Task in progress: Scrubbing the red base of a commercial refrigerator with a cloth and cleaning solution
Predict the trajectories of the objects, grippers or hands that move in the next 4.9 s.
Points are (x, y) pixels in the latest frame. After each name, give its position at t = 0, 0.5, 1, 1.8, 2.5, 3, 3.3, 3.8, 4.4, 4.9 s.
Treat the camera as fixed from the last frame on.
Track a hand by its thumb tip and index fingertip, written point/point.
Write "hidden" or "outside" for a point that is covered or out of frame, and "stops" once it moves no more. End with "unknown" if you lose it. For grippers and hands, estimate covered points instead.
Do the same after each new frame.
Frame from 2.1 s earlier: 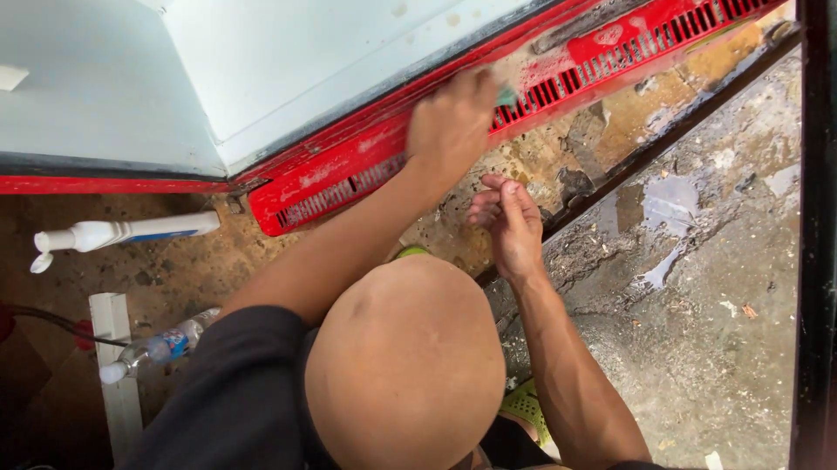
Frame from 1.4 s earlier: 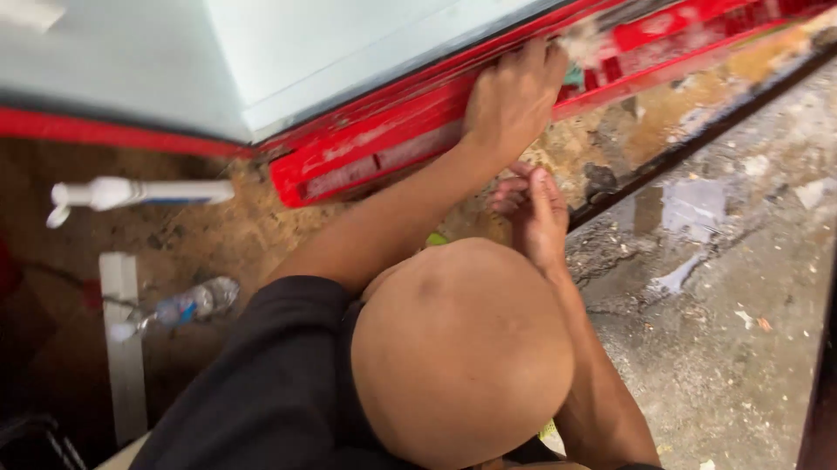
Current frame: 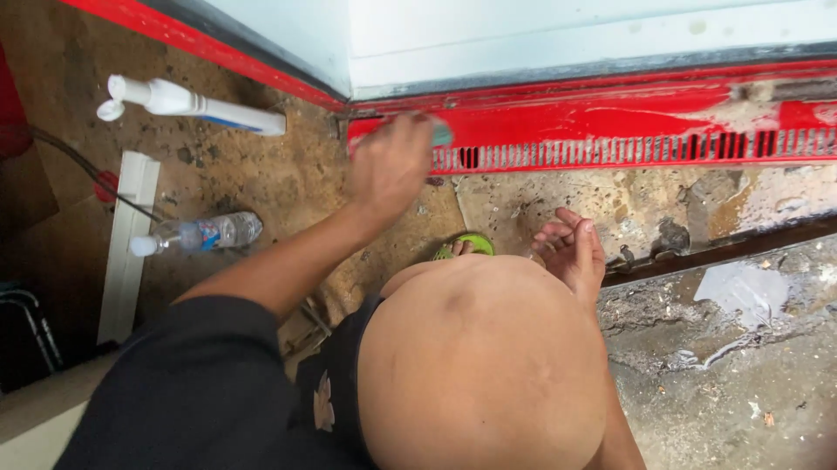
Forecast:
green cleaning cloth: (439, 133) (366, 142) (651, 124) (747, 179) (734, 110) (760, 141) outside outside outside outside
left hand: (423, 144)/(427, 127) (362, 163)/(362, 136) (632, 130)/(642, 101) (702, 187)/(733, 157) (661, 145)/(646, 140) (656, 152)/(636, 144) (653, 148)/(632, 143) (657, 147)/(635, 144) (666, 146)/(636, 142) (683, 170)/(706, 117)
right hand: (593, 223)/(563, 211) (593, 219)/(565, 207) (606, 213)/(583, 200) (793, 184)/(785, 157) (822, 95)/outside (830, 106)/outside outside outside outside outside

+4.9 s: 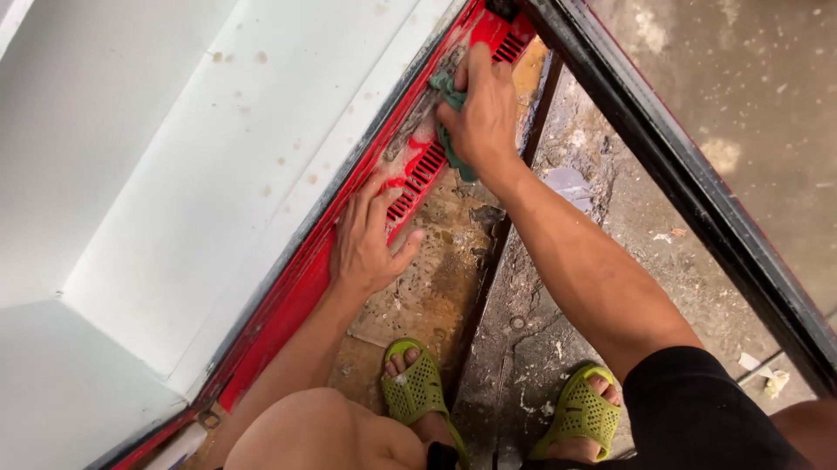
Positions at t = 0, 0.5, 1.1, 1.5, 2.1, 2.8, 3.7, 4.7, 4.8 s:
green cleaning cloth: (450, 115) (445, 124) (496, 115) (455, 147) (471, 82) (428, 152) (460, 81) (447, 87) (454, 103)
left hand: (419, 231)/(399, 194) (431, 231)/(402, 192) (437, 215)/(416, 169) (429, 210)/(411, 173) (414, 205)/(398, 195) (415, 203)/(401, 197) (425, 206)/(411, 191) (426, 207)/(408, 200) (425, 207)/(410, 199)
right hand: (460, 98)/(465, 85) (473, 124)/(472, 116) (485, 92)/(494, 77) (441, 110)/(445, 105) (459, 88)/(463, 78) (441, 134)/(435, 132) (452, 94)/(460, 90) (440, 67)/(445, 59) (450, 51)/(460, 34)

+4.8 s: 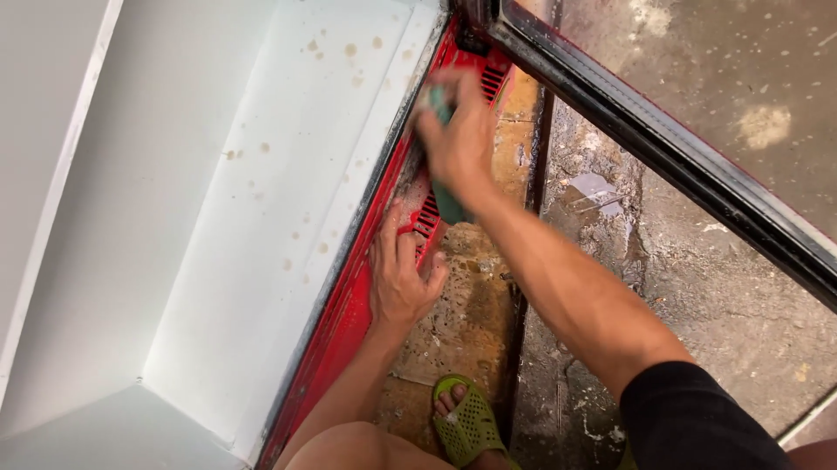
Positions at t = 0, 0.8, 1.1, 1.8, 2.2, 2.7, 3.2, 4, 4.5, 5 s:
green cleaning cloth: (442, 150) (427, 177) (420, 189) (428, 133) (423, 132) (420, 138) (413, 169) (414, 175) (443, 153) (453, 136)
left hand: (434, 253)/(418, 248) (440, 257)/(420, 246) (441, 261)/(421, 245) (440, 263)/(423, 251) (441, 264)/(422, 250) (443, 266)/(420, 252) (446, 267)/(422, 250) (442, 264)/(420, 251) stops
right hand: (427, 103)/(433, 87) (422, 104)/(422, 103) (417, 112)/(417, 114) (442, 72)/(458, 68) (450, 61)/(449, 57) (439, 73)/(445, 73) (433, 74)/(437, 82) (435, 107)/(435, 99) (448, 125)/(465, 81) (465, 91)/(463, 69)

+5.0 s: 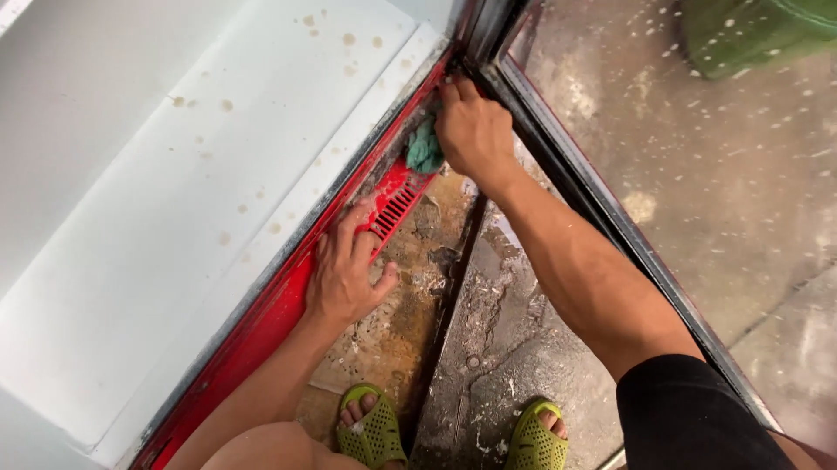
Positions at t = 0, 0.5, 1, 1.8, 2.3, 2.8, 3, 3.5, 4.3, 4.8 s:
green cleaning cloth: (424, 146) (424, 141) (428, 139) (423, 140) (448, 148) (439, 172) (457, 161) (447, 187) (449, 150) (444, 144)
right hand: (446, 109)/(445, 89) (440, 116)/(444, 90) (447, 111)/(454, 99) (443, 115)/(452, 100) (458, 143)/(463, 111) (446, 141)/(465, 109) (457, 134)/(470, 115) (438, 139)/(428, 119) (430, 120)/(434, 114) (438, 108)/(439, 101)

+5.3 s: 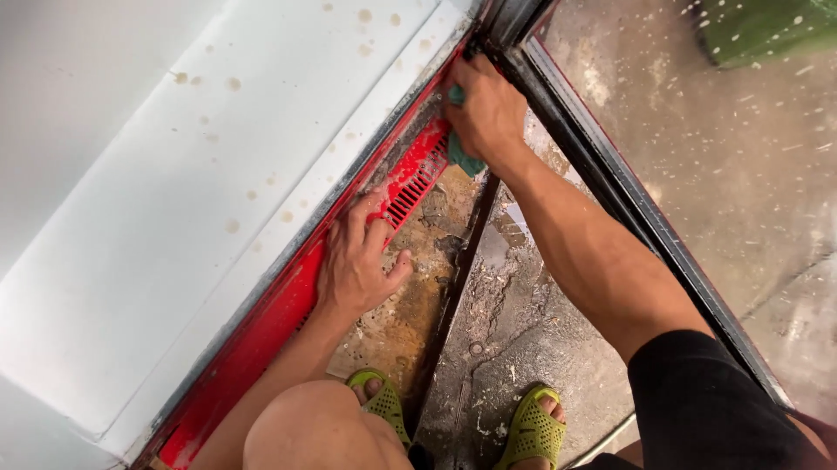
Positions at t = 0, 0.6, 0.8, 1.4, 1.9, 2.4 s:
right hand: (458, 95)/(457, 91) (467, 129)/(479, 108) (459, 118)/(483, 84) (469, 106)/(482, 88) (461, 110)/(487, 88) (476, 100)/(489, 70)

